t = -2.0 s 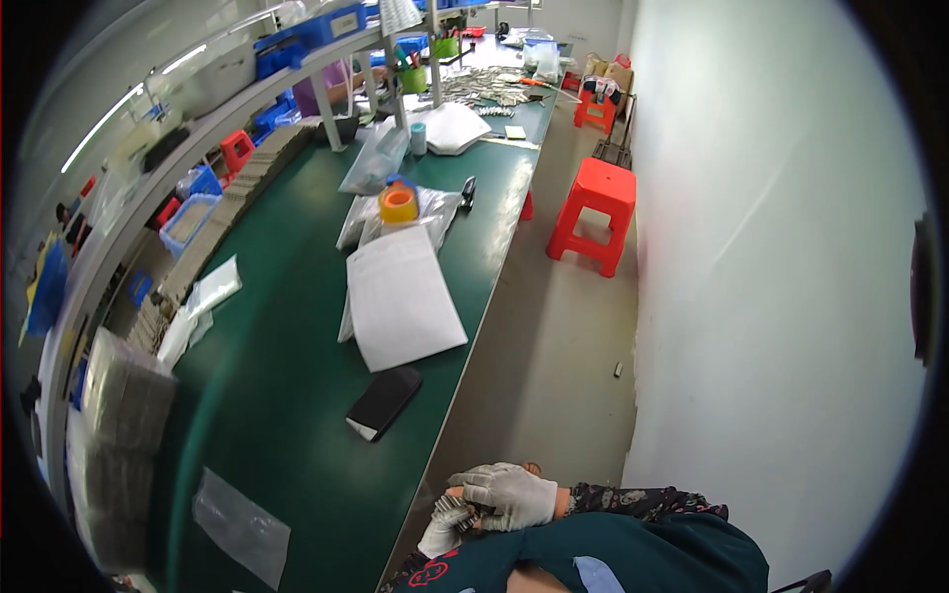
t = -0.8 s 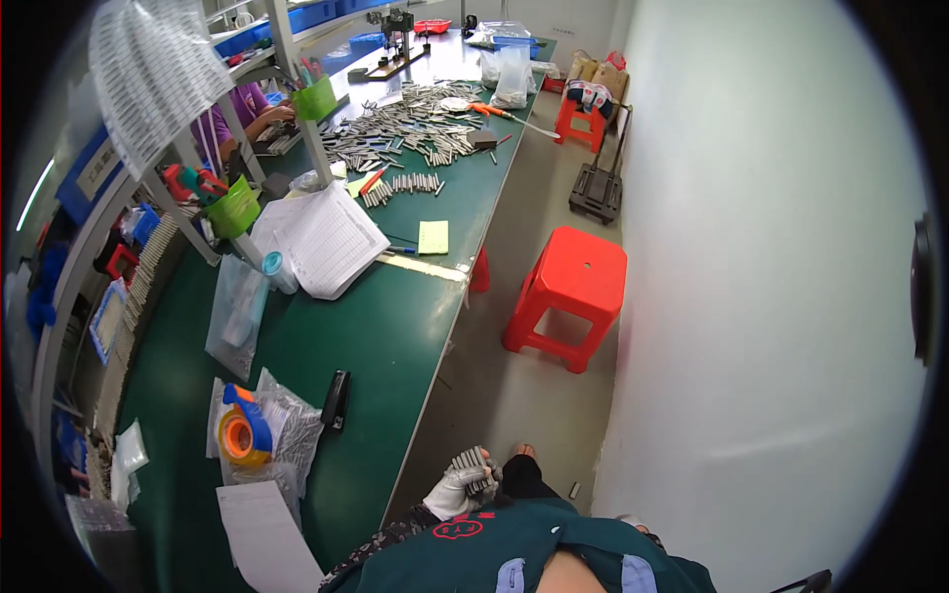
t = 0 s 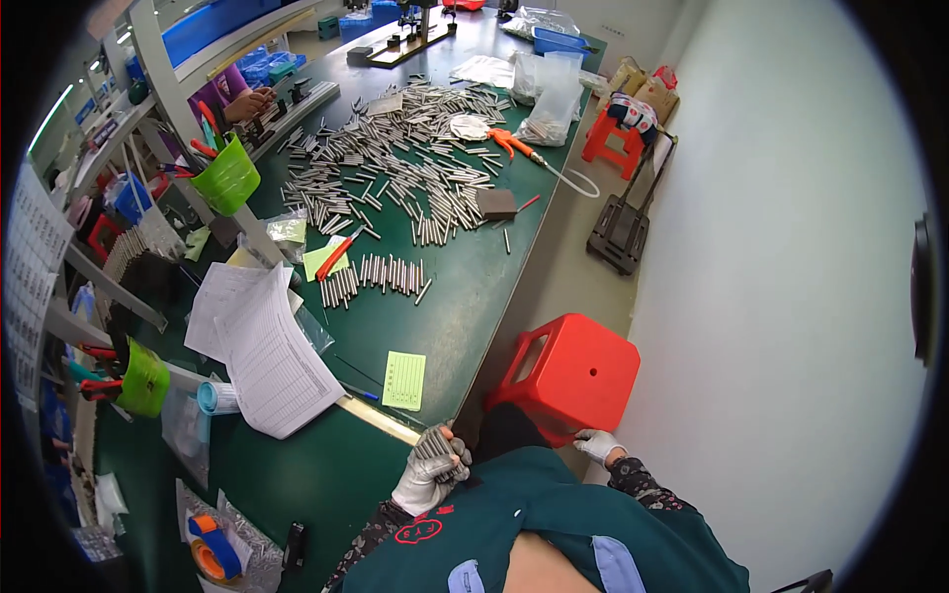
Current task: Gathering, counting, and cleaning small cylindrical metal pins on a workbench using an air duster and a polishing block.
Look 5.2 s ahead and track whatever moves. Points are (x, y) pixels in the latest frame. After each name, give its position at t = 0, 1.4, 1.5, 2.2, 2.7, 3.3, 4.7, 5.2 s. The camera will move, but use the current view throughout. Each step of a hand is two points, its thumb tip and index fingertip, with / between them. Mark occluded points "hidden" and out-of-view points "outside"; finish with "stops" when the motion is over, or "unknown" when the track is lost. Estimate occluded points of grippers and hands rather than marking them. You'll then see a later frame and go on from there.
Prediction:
bundle of metal pins: (437, 454) (474, 275) (476, 274) (496, 277) stops
orange air blow gun: (509, 142) (566, 180) (572, 201) (589, 238) (584, 218) (577, 217) (569, 217) (583, 225)
left hand: (451, 460)/(445, 434) (499, 270)/(462, 263) (501, 270)/(466, 261) (504, 286)/(489, 256) stops
right hand: (571, 442)/(574, 435) (587, 200)/(557, 195) (595, 217)/(561, 216) (603, 260)/(588, 260) (593, 232)/(585, 227) (588, 230)/(580, 223) (580, 230)/(573, 224) (592, 235)/(585, 229)

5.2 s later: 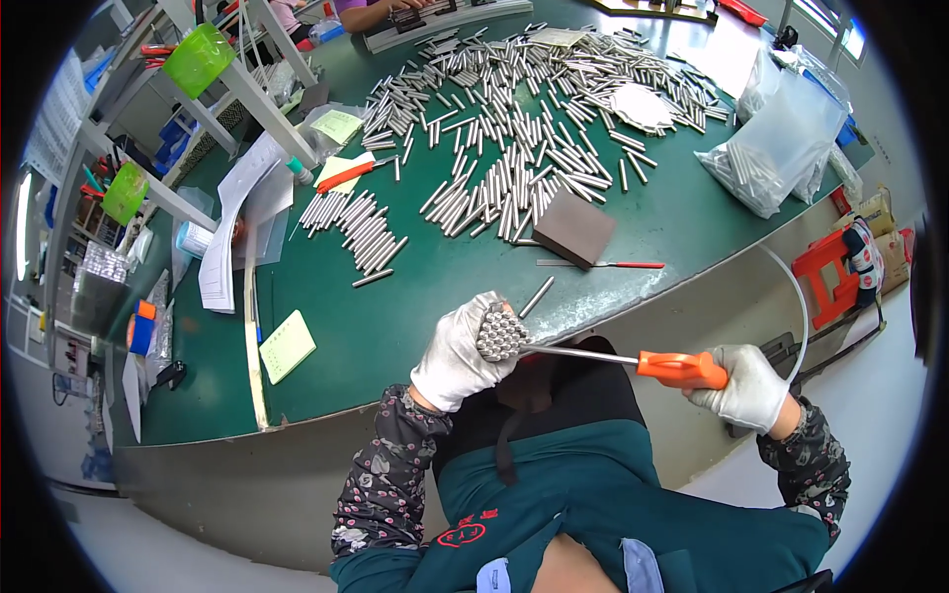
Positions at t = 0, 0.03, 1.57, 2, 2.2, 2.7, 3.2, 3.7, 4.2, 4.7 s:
orange air blow gun: (684, 369) (684, 370) (688, 151) (668, 163) stops
left hand: (514, 352)/(507, 306) (514, 353)/(507, 305) (517, 351)/(508, 309) (511, 353)/(500, 307) (513, 353)/(500, 309) (513, 352)/(495, 303) (514, 352)/(494, 303) (513, 355)/(493, 303) (510, 350)/(492, 314) (504, 339)/(495, 321)
right hand: (688, 393)/(691, 372) (689, 394)/(692, 373) (700, 177)/(697, 164) (644, 232)/(637, 204) (536, 340)/(523, 308) (509, 345)/(507, 314) (509, 345)/(506, 318) (513, 350)/(509, 322) (509, 325)/(503, 324) (507, 323)/(504, 322)

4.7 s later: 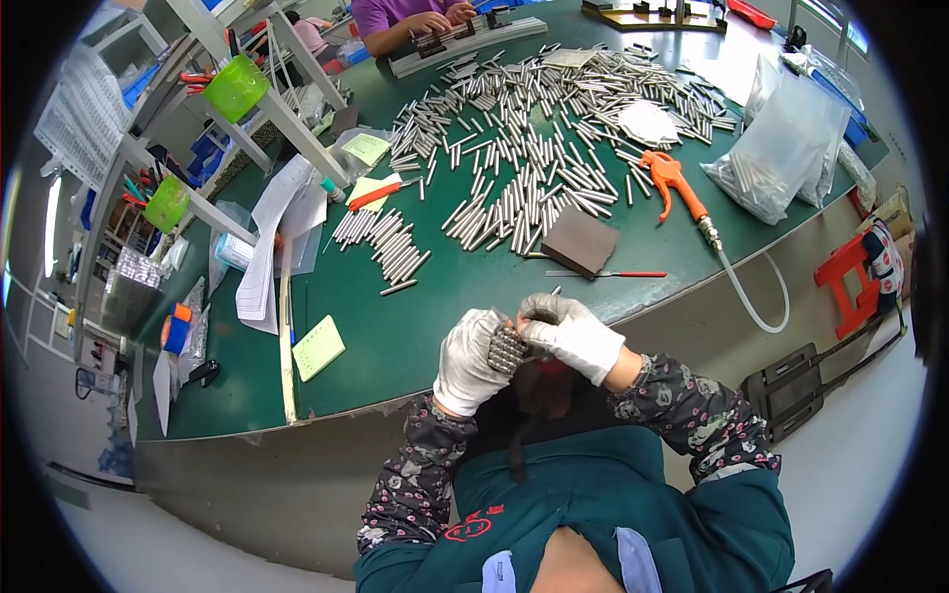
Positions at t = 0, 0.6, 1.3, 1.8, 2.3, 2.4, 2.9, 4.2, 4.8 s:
red-handled needle file: (609, 274) (609, 274) (602, 282) (540, 334) (531, 337) (531, 338) (527, 331) (551, 349) (633, 271)
right hand: (517, 329)/(516, 329) (568, 312)/(564, 301) (634, 292)/(635, 282) (589, 380)/(562, 345) (571, 396)/(548, 348) (573, 399)/(548, 350) (569, 395)/(548, 346) (591, 405)/(570, 361) (654, 322)/(644, 285)

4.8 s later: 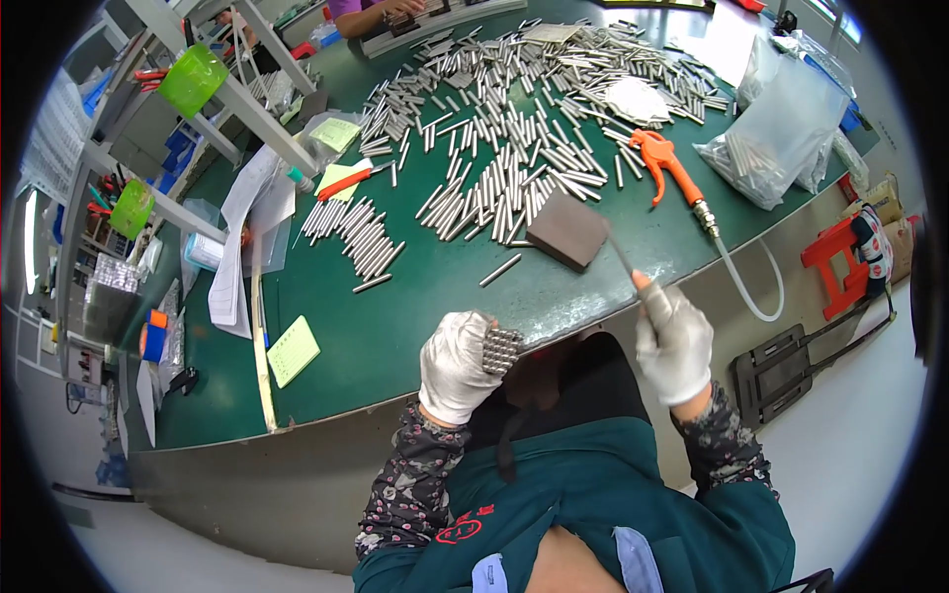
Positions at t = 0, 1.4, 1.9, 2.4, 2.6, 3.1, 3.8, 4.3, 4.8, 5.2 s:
bundle of metal pins: (500, 350) (501, 350) (499, 350) (495, 347) (482, 338) (476, 330) (476, 329) (465, 322) stops
red-handled needle file: (626, 262) (650, 242) stops
brown polishing block: (566, 230) (557, 301) (553, 306) (560, 291) (559, 299) (558, 302) (554, 285) (563, 292) (563, 293) (520, 316)
left hand: (496, 344)/(490, 324) (503, 348)/(493, 329) (501, 348)/(491, 327) (497, 345)/(486, 323) (497, 340)/(478, 314) (498, 338)/(472, 303) (499, 338)/(472, 301) (495, 337)/(467, 296) stops
right hand: (647, 315)/(637, 276) (542, 347)/(546, 272) (538, 354)/(541, 275) (553, 325)/(555, 261) (556, 330)/(556, 267) (555, 335)/(553, 270) (549, 314)/(554, 245) (566, 327)/(562, 261) (564, 326)/(560, 261) (519, 353)/(507, 274)

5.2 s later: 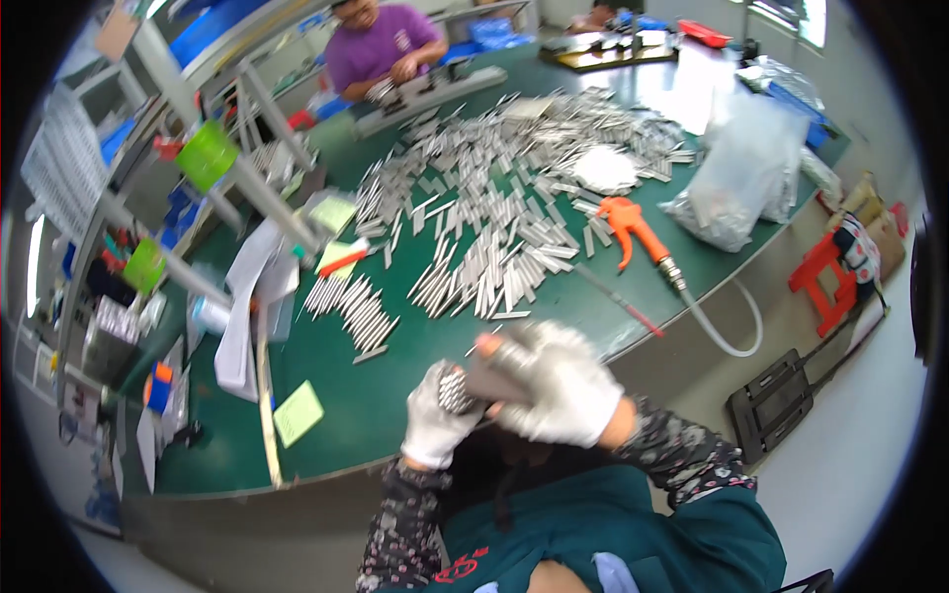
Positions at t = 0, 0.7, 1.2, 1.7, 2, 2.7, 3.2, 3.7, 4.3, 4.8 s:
bundle of metal pins: (455, 390) (458, 396) (439, 404) (419, 421) hidden hidden hidden hidden (400, 376) (451, 370)
brown polishing block: (500, 378) (519, 340) (542, 340) (535, 342) hidden hidden hidden hidden (553, 336) (553, 336)
left hand: (487, 403)/(452, 364) (480, 403)/(456, 373) (468, 412)/(440, 380) (434, 416)/(413, 395) (410, 405)/(413, 391) (272, 352)/(269, 355) (254, 361)/(249, 358) (326, 366)/(321, 359) (428, 393)/(403, 367) (477, 383)/(450, 350)
right hand: (501, 410)/(487, 342) (517, 377)/(512, 315) (537, 379)/(533, 317) (527, 393)/(534, 335) (540, 396)/(549, 339) (552, 417)/(545, 418) (554, 413)/(543, 417) (549, 406)/(536, 411) (543, 430)/(540, 428) (583, 432)/(586, 423)

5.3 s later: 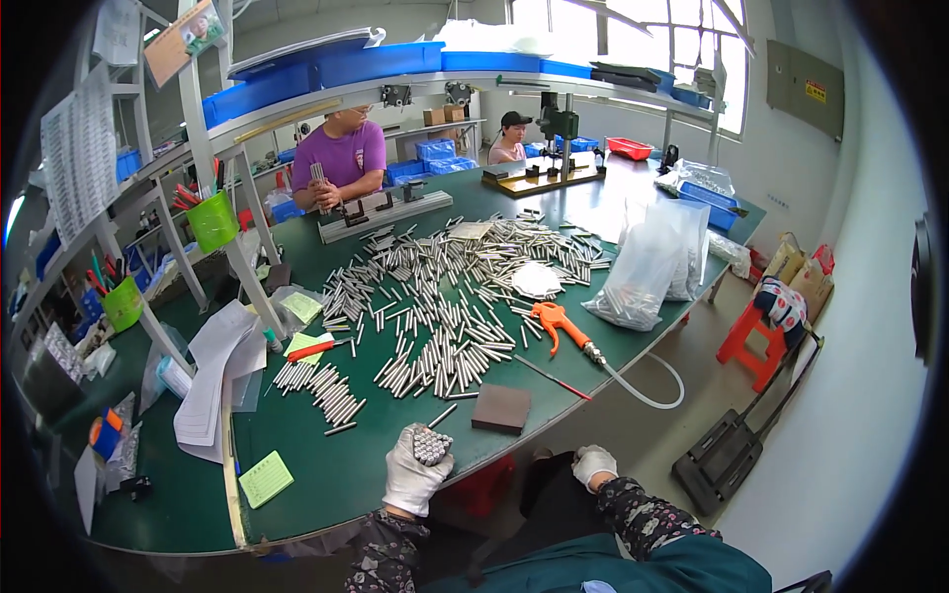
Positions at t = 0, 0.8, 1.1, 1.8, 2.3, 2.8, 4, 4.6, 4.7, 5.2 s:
bundle of metal pins: (430, 446) (430, 457) (431, 462) (427, 461) (427, 461) (429, 461) (423, 466) (398, 471) (404, 474) (412, 477)
left hand: (449, 454)/(426, 432) (452, 466)/(427, 439) (450, 473)/(425, 445) (449, 471)/(425, 442) (451, 467)/(426, 444) (451, 469)/(426, 447) (448, 474)/(422, 451) (429, 480)/(399, 456) (432, 484)/(403, 458) (439, 486)/(406, 461)
right hand: (571, 467)/(574, 460) (573, 548)/(570, 548) (583, 543)/(579, 543) (586, 543)/(581, 545) (589, 544)/(581, 547) (577, 540)/(573, 544) (571, 538)/(570, 541) (457, 505)/(457, 497) (454, 502)/(453, 494) (461, 495)/(460, 490)

